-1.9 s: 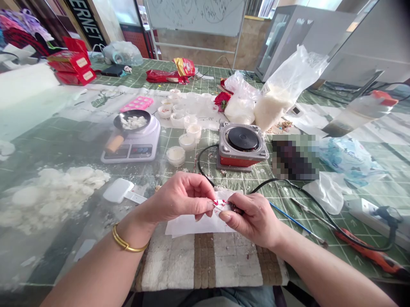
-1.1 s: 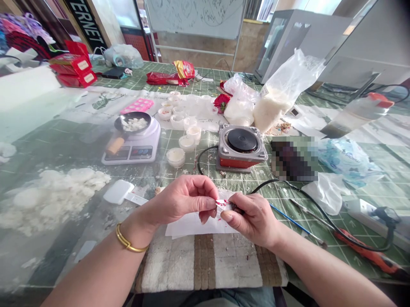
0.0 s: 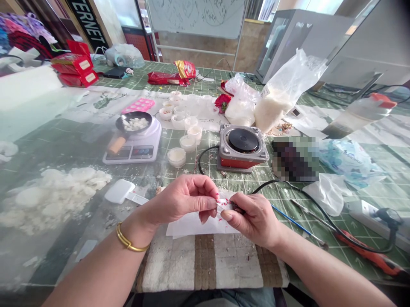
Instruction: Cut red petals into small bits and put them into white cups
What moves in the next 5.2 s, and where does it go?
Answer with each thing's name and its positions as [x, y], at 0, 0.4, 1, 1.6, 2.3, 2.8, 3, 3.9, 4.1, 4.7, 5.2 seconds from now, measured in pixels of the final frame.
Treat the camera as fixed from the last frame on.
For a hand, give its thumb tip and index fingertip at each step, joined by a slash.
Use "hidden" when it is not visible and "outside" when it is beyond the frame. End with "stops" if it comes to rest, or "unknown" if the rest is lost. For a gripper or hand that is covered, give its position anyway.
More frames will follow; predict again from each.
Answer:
small metal snips: [234, 206] [234, 208] [232, 207] [232, 208] [230, 208] [225, 207] [240, 203] [229, 205] [229, 205] [228, 207] [226, 207]
left hand: [217, 203]/[214, 202] [215, 206]/[212, 204] [213, 208]/[213, 204] [214, 206]/[213, 203] [213, 209]/[213, 207] [206, 202]/[213, 208] [213, 202]/[214, 201] [217, 204]/[215, 198] [217, 205]/[214, 198] [216, 208]/[215, 201] [213, 207]/[213, 201]
right hand: [223, 213]/[238, 218] [222, 212]/[238, 218] [221, 214]/[237, 218] [220, 215]/[235, 217] [221, 213]/[237, 218] [227, 212]/[240, 211] [229, 215]/[240, 204] [222, 213]/[233, 215] stops

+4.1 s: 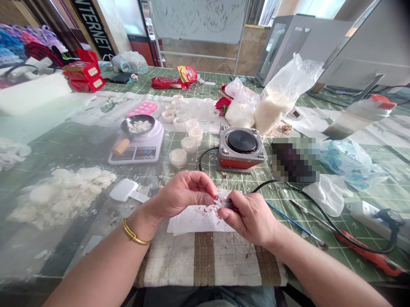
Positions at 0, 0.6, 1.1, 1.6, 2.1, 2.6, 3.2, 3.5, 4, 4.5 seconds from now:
red petal: [215, 197] [214, 199] [213, 200] [204, 179] [208, 186] [219, 213] [234, 249] [242, 269] [180, 192] [177, 184]
small metal snips: [227, 203] [226, 205] [224, 205] [220, 205] [224, 213] [233, 215] [268, 225] [284, 225] [277, 220] hidden
left hand: [215, 202]/[212, 195] [214, 204]/[213, 198] [211, 204]/[211, 198] [203, 182]/[204, 178] [209, 182]/[206, 179] [216, 223]/[219, 226] [207, 226]/[211, 232] [239, 266]/[244, 275] [178, 192]/[177, 197] [167, 183]/[169, 184]
right hand: [219, 212]/[232, 213] [219, 213]/[232, 215] [217, 212]/[230, 214] [224, 209]/[234, 207] [232, 209]/[233, 210] [236, 208]/[241, 223] [271, 221]/[272, 228] [290, 218]/[282, 220] [282, 214]/[276, 215] [250, 207]/[250, 207]

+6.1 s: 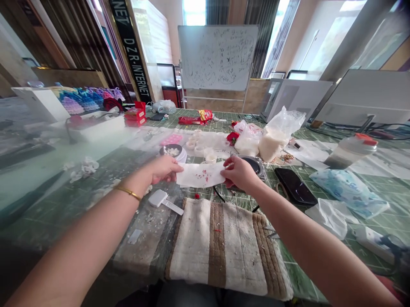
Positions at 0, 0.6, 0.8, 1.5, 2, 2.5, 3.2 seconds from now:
small metal snips: [271, 230] [271, 230] [271, 230] [271, 230] [271, 230] [271, 230] [285, 233]
white paper tissue: [201, 175] [194, 166] [193, 165] [210, 177] [224, 231] stops
small white cup: [198, 176] [198, 176] [198, 176] [198, 176] [198, 176] [203, 174] [232, 188]
left hand: [186, 172]/[180, 171] [185, 170]/[184, 166] [183, 171]/[183, 166] [190, 179]/[185, 176] [202, 182]/[198, 160] [205, 178]/[199, 160] [233, 201]/[230, 165]
right hand: [222, 174]/[224, 167] [210, 171]/[206, 170] [209, 175]/[205, 175] [232, 183]/[232, 183] [281, 222]/[280, 217] [291, 225]/[290, 227] [313, 245]/[302, 243]

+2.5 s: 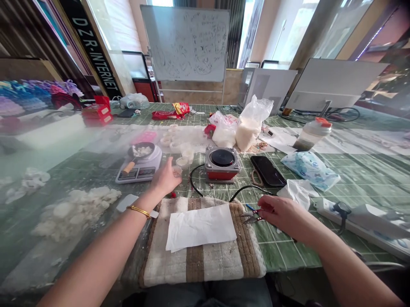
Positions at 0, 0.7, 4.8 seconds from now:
small white cup: [177, 171] [202, 183] hidden
left hand: [180, 176]/[172, 157] [206, 196]/[198, 159] [185, 175]/[182, 151]
right hand: [262, 209]/[262, 211] [282, 223]/[274, 223] unknown

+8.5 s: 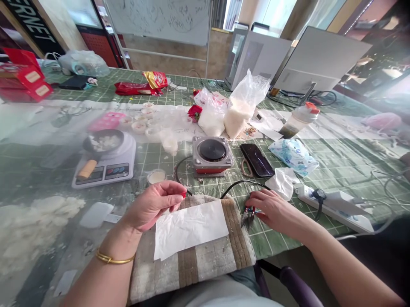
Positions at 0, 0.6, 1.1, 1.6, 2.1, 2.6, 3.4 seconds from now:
red petal: [184, 194] [181, 197] [177, 187] [174, 186] [184, 195] [192, 198] [195, 193]
small metal snips: [249, 214] [253, 218] [270, 194] [199, 196] [212, 186] [212, 188] [214, 191]
left hand: [183, 199]/[184, 191] [176, 200]/[178, 196] [172, 192]/[172, 190] [169, 192]/[170, 187] [181, 200]/[180, 197] [190, 201]/[190, 198] [194, 200]/[195, 195]
right hand: [260, 211]/[249, 207] [256, 212]/[255, 216] [256, 200]/[257, 196] [196, 204]/[200, 207] [191, 199]/[192, 197] [192, 201]/[192, 200] [195, 197]/[194, 199]

